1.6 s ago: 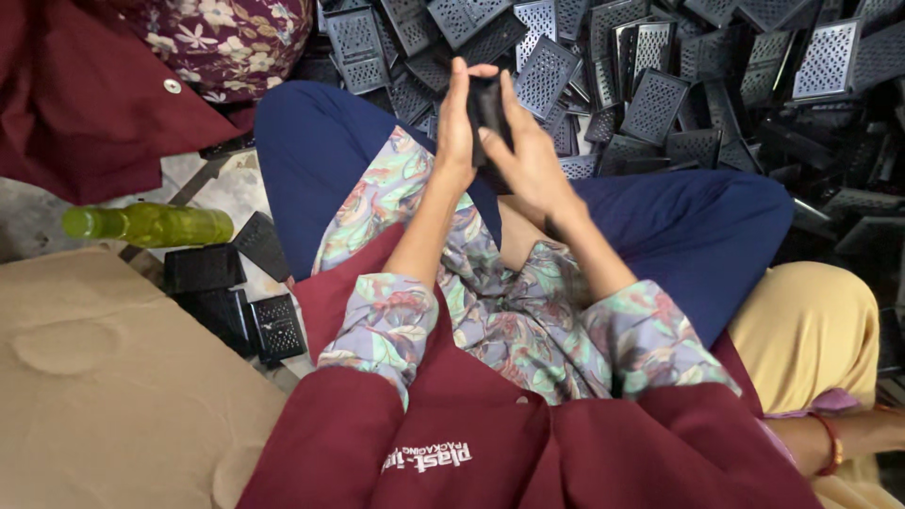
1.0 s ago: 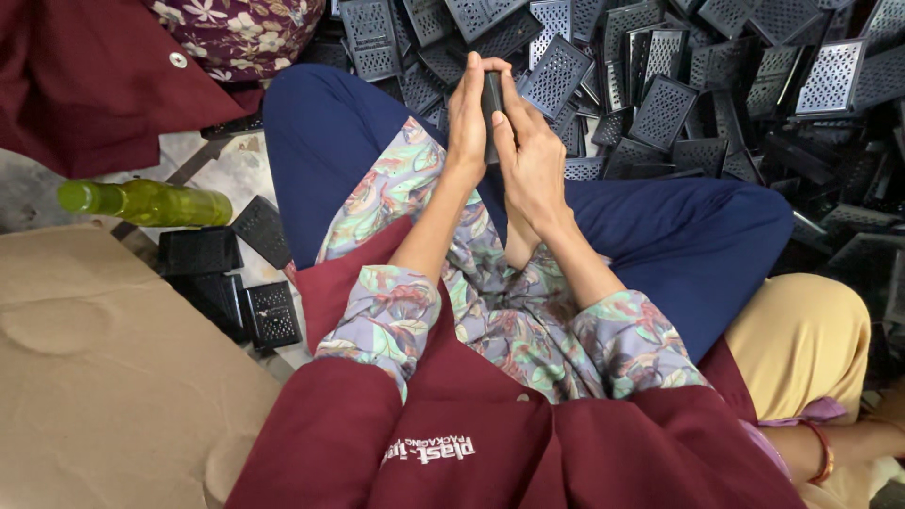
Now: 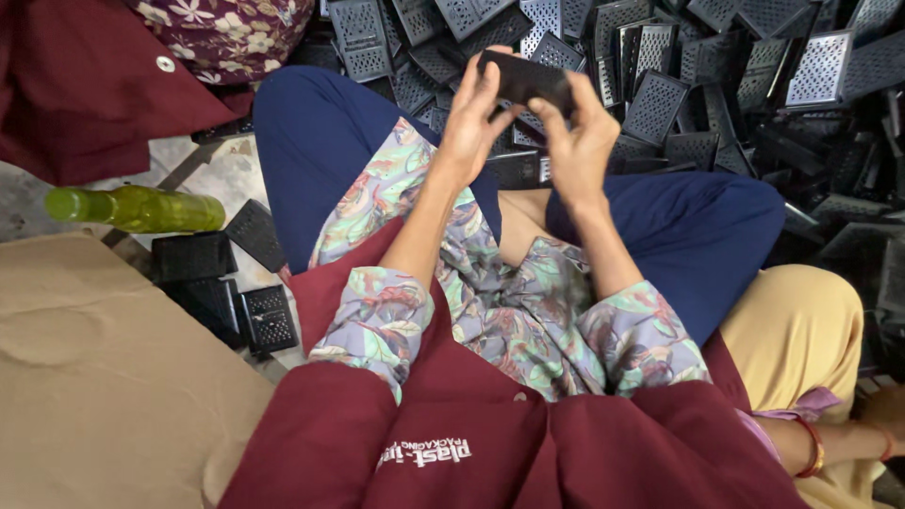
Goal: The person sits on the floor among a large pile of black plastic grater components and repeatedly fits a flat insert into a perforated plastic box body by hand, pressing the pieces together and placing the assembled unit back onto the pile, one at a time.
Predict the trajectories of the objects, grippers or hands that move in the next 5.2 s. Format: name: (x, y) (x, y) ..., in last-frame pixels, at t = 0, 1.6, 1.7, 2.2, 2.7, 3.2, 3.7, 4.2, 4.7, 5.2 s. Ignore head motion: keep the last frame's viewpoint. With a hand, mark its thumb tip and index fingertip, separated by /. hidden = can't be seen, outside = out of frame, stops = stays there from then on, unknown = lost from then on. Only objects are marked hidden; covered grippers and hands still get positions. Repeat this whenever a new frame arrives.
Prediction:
black plastic grater tray: hidden hidden (536, 78) (493, 83) (487, 101) (481, 110) (180, 155) hidden hidden hidden
black plastic grater insert: hidden hidden hidden hidden (556, 106) (502, 108) (608, 70) (770, 104) hidden hidden
left hand: (484, 67)/(502, 65) (468, 68)/(472, 55) (466, 66)/(472, 55) (437, 60)/(494, 57) (444, 54)/(486, 44) (446, 59)/(484, 63) (223, 130)/(199, 136) (413, 80)/(406, 75) (539, 154)/(541, 152) (549, 136)/(550, 137)

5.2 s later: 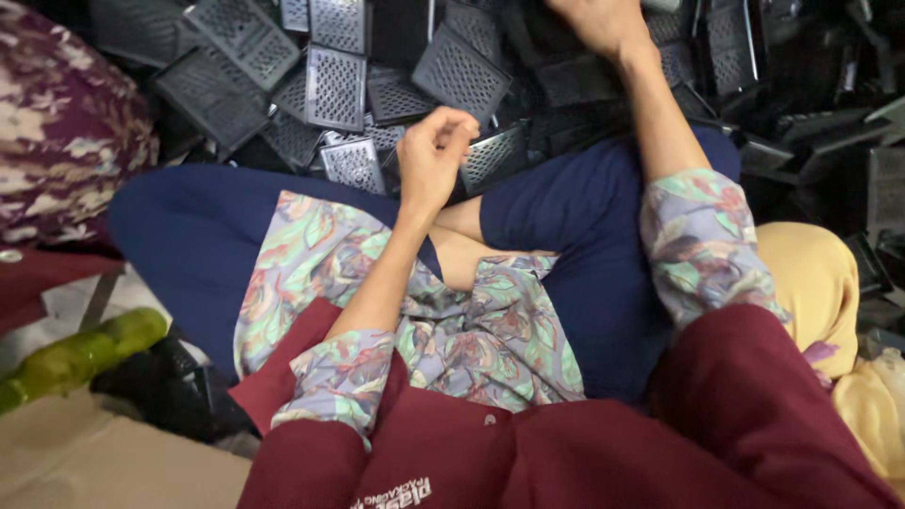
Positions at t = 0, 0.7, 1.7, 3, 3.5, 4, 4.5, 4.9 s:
perforated black grater plate: hidden hidden (419, 146) (390, 151) (413, 116) (406, 126) (485, 265) (485, 265)
black perforated grater body: hidden hidden (516, 16) (415, 118) (430, 89) (437, 90) (524, 94) (409, 145)
left hand: (467, 124)/(470, 123) (307, 57)/(311, 55) (418, 108)/(405, 98) (353, 74)/(393, 71) (371, 77)/(389, 61) (374, 91)/(406, 81) (511, 190)/(499, 181) (355, 94)/(399, 69)
right hand: (548, 6)/outside (560, 14)/outside (512, 36)/(525, 15) (431, 116)/(410, 103) (443, 114)/(454, 73) (444, 117)/(447, 92) (546, 82)/(552, 62) (473, 92)/(420, 57)

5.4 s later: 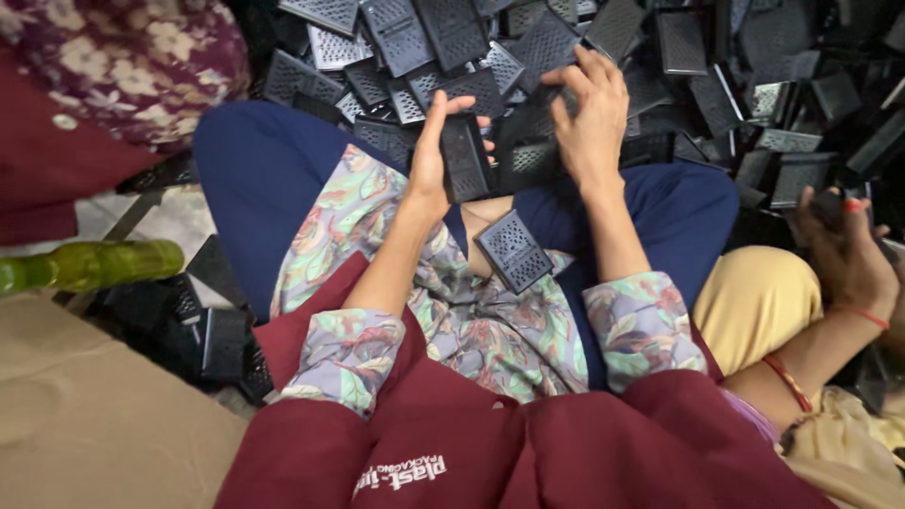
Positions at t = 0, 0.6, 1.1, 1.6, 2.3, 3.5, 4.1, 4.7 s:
black perforated grater body: (465, 156) (465, 171) (482, 168) (449, 146) (452, 130) (462, 57) hidden hidden
black perforated grater insert: (556, 102) (479, 118) (507, 104) (454, 138) (512, 126) (562, 106) (533, 105) (485, 111)
black plastic grater body: hidden hidden hidden hidden hidden (489, 118) (485, 74) (473, 118)
left hand: (435, 98)/(471, 101) (448, 103)/(477, 105) (466, 104)/(505, 103) (413, 89)/(449, 73) (384, 78)/(450, 60) (476, 140)/(477, 88) (463, 55)/(456, 53) (459, 50)/(495, 64)
right hand: (560, 102)/(555, 80) (466, 141)/(492, 120) (509, 111)/(507, 104) (459, 160)/(464, 114) (539, 119)/(508, 103) (581, 107)/(571, 87) (527, 120)/(544, 82) (487, 132)/(500, 86)

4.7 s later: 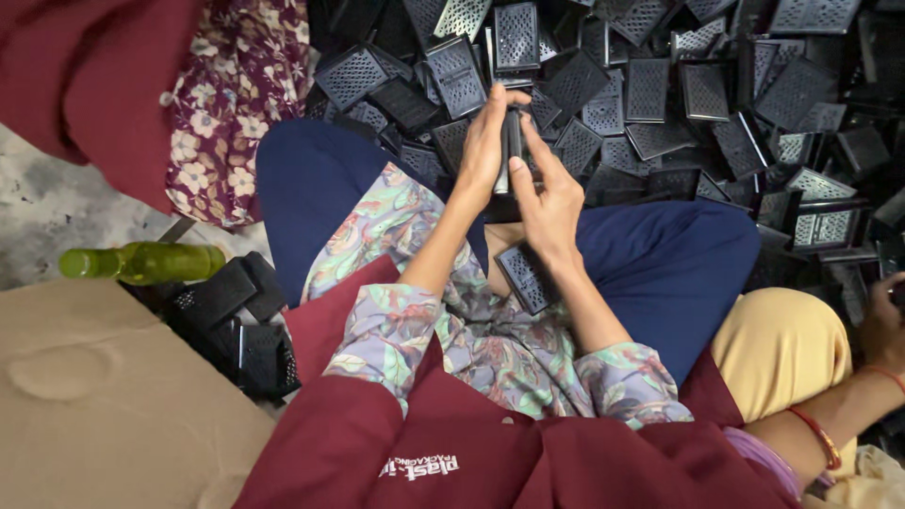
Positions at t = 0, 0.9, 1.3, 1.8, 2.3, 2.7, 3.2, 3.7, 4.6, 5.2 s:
black perforated grater insert: (515, 144) (509, 145) (486, 166) (582, 153) (551, 233) outside hidden hidden hidden hidden
black plastic grater body: (503, 150) (504, 145) (482, 166) (582, 155) (550, 233) outside hidden hidden hidden hidden
black plastic grater tray: hidden hidden hidden hidden hidden hidden hidden (503, 76) (502, 185) (478, 181)
black perforated grater insert: hidden hidden hidden hidden hidden hidden hidden hidden (674, 101) (568, 97)
left hand: (494, 90)/(527, 104) (489, 108)/(518, 115) (463, 125)/(495, 128) (541, 220)/(529, 208) (513, 153)/(529, 150) (482, 157)/(508, 149) (493, 164)/(514, 169) (489, 167)/(503, 165) (473, 144)/(508, 141) (455, 141)/(478, 137)
right hand: (515, 163)/(529, 122) (501, 170)/(527, 120) (487, 188)/(498, 130) (586, 161)/(606, 149) (557, 205)/(555, 181) (247, 429)/(180, 356) (558, 82)/(562, 63) (501, 96)/(519, 69) (653, 125)/(688, 112) (571, 140)/(577, 114)

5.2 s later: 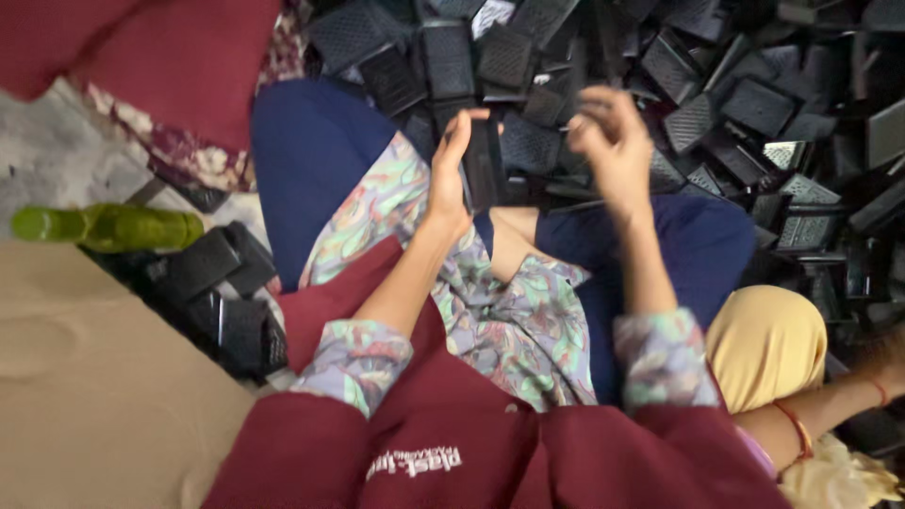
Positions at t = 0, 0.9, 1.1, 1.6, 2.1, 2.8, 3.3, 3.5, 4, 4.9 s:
black plastic grater tray: (481, 163) (472, 163) (471, 162) (470, 157) (476, 162) (215, 211) hidden hidden hidden hidden
black perforated grater insert: (580, 82) (490, 152) (488, 152) (479, 154) (481, 162) (215, 211) hidden hidden hidden hidden
flat black grater piece: hidden hidden hidden hidden hidden (480, 157) (479, 158) (506, 138) (669, 104) (591, 107)
black plastic grater body: hidden hidden hidden hidden hidden hidden hidden hidden (605, 18) (580, 100)
left hand: (460, 119)/(483, 116) (459, 105)/(483, 104) (456, 106)/(481, 107) (449, 109)/(478, 112) (457, 114)/(481, 118) (450, 116)/(472, 112) (441, 119)/(479, 112) (472, 120)/(492, 98) (574, 77)/(623, 44) (592, 108)/(593, 69)
right hand: (579, 127)/(586, 101) (499, 200)/(505, 156) (501, 200)/(507, 158) (485, 202)/(491, 159) (452, 221)/(493, 141) (386, 198)/(392, 154) (471, 185)/(487, 127) (491, 172)/(514, 103) (684, 102)/(687, 75) (577, 139)/(618, 80)

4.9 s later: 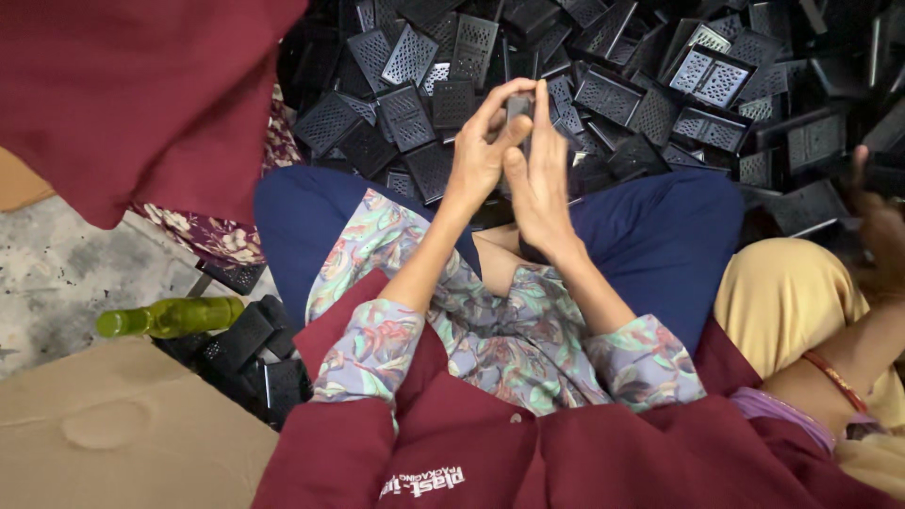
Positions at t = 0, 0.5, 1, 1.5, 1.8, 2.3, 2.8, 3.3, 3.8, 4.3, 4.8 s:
flat black grater piece: (526, 120) (473, 166) (465, 177) hidden hidden hidden hidden hidden hidden hidden hidden
black plastic grater body: (515, 117) (466, 164) (461, 176) hidden hidden hidden hidden hidden hidden hidden hidden
black plastic grater tray: hidden hidden hidden hidden hidden (448, 166) (454, 178) (449, 180) (446, 191) (455, 191) (427, 184)
black plastic grater insert: hidden hidden hidden hidden hidden hidden (542, 128) (518, 149) (451, 177) (459, 188) (432, 180)
left hand: (527, 121)/(525, 89) (420, 125)/(456, 129) (433, 139)/(446, 159) (433, 154)/(438, 162) (453, 160)/(444, 165) (416, 150)/(445, 144) (427, 146)/(457, 138) (420, 142)/(447, 138) (425, 150)/(451, 148) (431, 158)/(448, 149) (404, 150)/(420, 151)
right hand: (515, 149)/(542, 92) (481, 192)/(480, 149) (467, 196)/(474, 171) (298, 267)/(268, 217) (463, 156)/(442, 130) (484, 192)/(487, 184) (552, 150)/(536, 107) (508, 158)/(512, 121) (450, 181)/(454, 147) (461, 165)/(450, 151) (432, 222)/(436, 182)

